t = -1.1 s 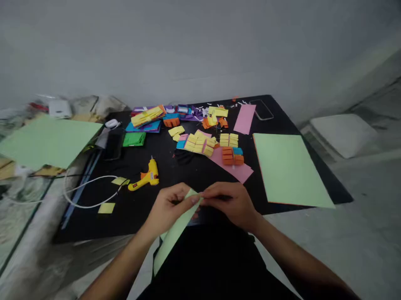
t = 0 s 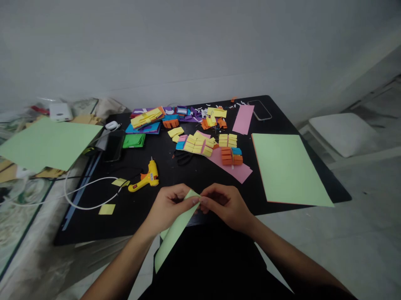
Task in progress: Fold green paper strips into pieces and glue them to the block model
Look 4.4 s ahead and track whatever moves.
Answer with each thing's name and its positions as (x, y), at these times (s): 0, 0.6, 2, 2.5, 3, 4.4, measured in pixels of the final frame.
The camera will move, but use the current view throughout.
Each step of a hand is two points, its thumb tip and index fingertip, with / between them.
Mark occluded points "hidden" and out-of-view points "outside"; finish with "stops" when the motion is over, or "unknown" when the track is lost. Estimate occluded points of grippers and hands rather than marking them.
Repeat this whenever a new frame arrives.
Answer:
light green paper strip: (177, 228) (180, 222) (194, 193) stops
left hand: (201, 198)/(197, 204) (195, 191)/(194, 201) (178, 197)/(180, 190) (180, 205)/(188, 199) (181, 205)/(189, 201) (177, 207)/(177, 205)
right hand: (198, 200)/(200, 202) (202, 193)/(203, 197) (201, 199)/(193, 199) (203, 202)/(196, 201) (202, 201)/(197, 203) (199, 202)/(192, 190)

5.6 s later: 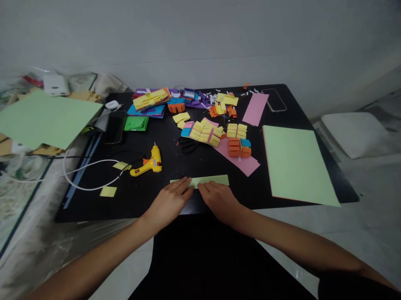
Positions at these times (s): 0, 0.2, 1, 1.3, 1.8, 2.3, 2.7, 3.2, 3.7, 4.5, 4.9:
light green paper strip: (199, 182) (199, 181) (200, 182) (200, 182) (200, 183) (199, 182) (200, 182) (201, 183) (200, 183) (193, 189) (195, 188)
left hand: (183, 193)/(194, 189) (183, 193)/(194, 188) (184, 193)/(193, 191) (183, 195)/(194, 190) (173, 196)/(187, 187) (164, 198)/(176, 188) (163, 200)/(176, 190) (165, 198)/(178, 187) (183, 197)/(183, 179) (158, 174)/(163, 166) (198, 182)/(198, 176)
right hand: (206, 190)/(202, 195) (205, 191)/(202, 195) (210, 188)/(209, 177) (223, 186)/(224, 176) (225, 185)/(227, 175) (220, 181)/(224, 174) (178, 208)/(179, 184) (215, 196)/(212, 180) (215, 194)/(213, 181) (210, 187)/(204, 191) (196, 191)/(198, 183)

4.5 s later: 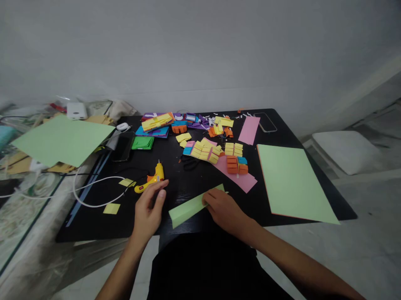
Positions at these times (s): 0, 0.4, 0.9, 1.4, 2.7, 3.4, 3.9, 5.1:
light green paper strip: (195, 206) (197, 205) (196, 178) (208, 212) (199, 197) (204, 196) (199, 206) (199, 203)
left hand: (163, 190)/(167, 182) (199, 198)/(199, 192) (196, 179)/(201, 184) (205, 215)/(210, 211) (209, 207)/(204, 222) (205, 205)/(204, 220) (196, 193)/(195, 186) (191, 190)/(192, 192)
right hand: (211, 203)/(205, 207) (198, 207)/(200, 200) (205, 201)/(213, 208) (211, 187)/(204, 184) (212, 191)/(212, 213) (207, 189)/(211, 203) (201, 199)/(200, 183) (203, 200)/(209, 195)

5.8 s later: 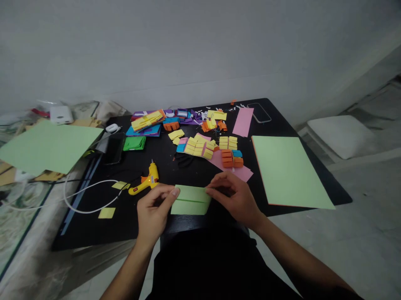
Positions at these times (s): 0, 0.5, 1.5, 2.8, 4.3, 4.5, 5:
left hand: (178, 190)/(177, 191) (178, 190)/(178, 193) (175, 193)/(176, 195) (179, 193)/(180, 196) (174, 192)/(174, 195) (175, 191)/(175, 195) (187, 197)/(185, 193)
right hand: (205, 191)/(211, 185) (206, 189)/(208, 185) (206, 193)/(210, 186) (214, 196)/(220, 187) (203, 196)/(202, 198) (203, 196)/(204, 201) (204, 193)/(206, 196)

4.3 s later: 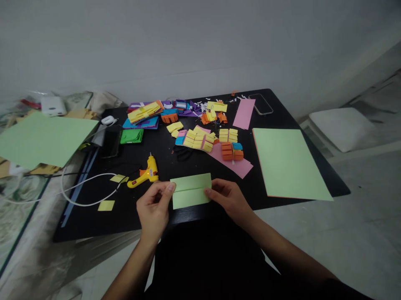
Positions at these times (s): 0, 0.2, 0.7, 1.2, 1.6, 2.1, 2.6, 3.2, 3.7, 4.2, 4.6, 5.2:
light green paper strip: (191, 190) (192, 191) (194, 187) (193, 185) (192, 183) (192, 184) (193, 184) (196, 188) (196, 186) (197, 185) (199, 184) (194, 184)
left hand: (173, 185)/(174, 188) (174, 184)/(175, 188) (186, 190)/(185, 186) (187, 192)/(181, 205) (187, 192)/(182, 202) (189, 193)/(182, 205) (192, 200)/(187, 203) (195, 202)/(191, 213) (194, 199)/(189, 214) (197, 203)/(190, 211) (192, 200)/(182, 193) (187, 201)/(189, 199)
right hand: (203, 189)/(202, 191) (202, 189)/(204, 193) (203, 186)/(206, 189) (203, 194)/(205, 173) (209, 187)/(207, 178) (207, 179)/(208, 192) (208, 180)/(209, 190) (198, 197)/(199, 193) (198, 195)/(199, 193) (199, 194)/(200, 193) (200, 191)/(199, 193) (204, 190)/(203, 193)

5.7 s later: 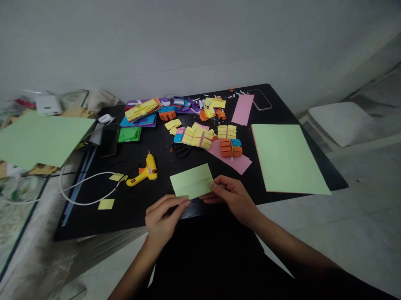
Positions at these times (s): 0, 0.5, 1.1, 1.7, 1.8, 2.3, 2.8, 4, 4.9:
light green paper strip: (192, 182) (190, 212) (195, 215) (195, 217) (190, 213) (200, 211) (201, 210) (198, 161) (197, 159)
left hand: (187, 203)/(187, 200) (194, 198)/(194, 194) (197, 197)/(198, 201) (194, 196)/(195, 202) (191, 193)/(191, 199) (192, 193)/(193, 199) (191, 193)/(190, 198) (188, 155)/(192, 154) (184, 155)/(190, 152)
right hand: (208, 182)/(209, 189) (202, 202)/(204, 210) (201, 199)/(202, 206) (207, 196)/(209, 201) (210, 189)/(212, 195) (203, 192)/(205, 195) (205, 191)/(206, 195) (199, 148)/(198, 148) (227, 136)/(227, 131)

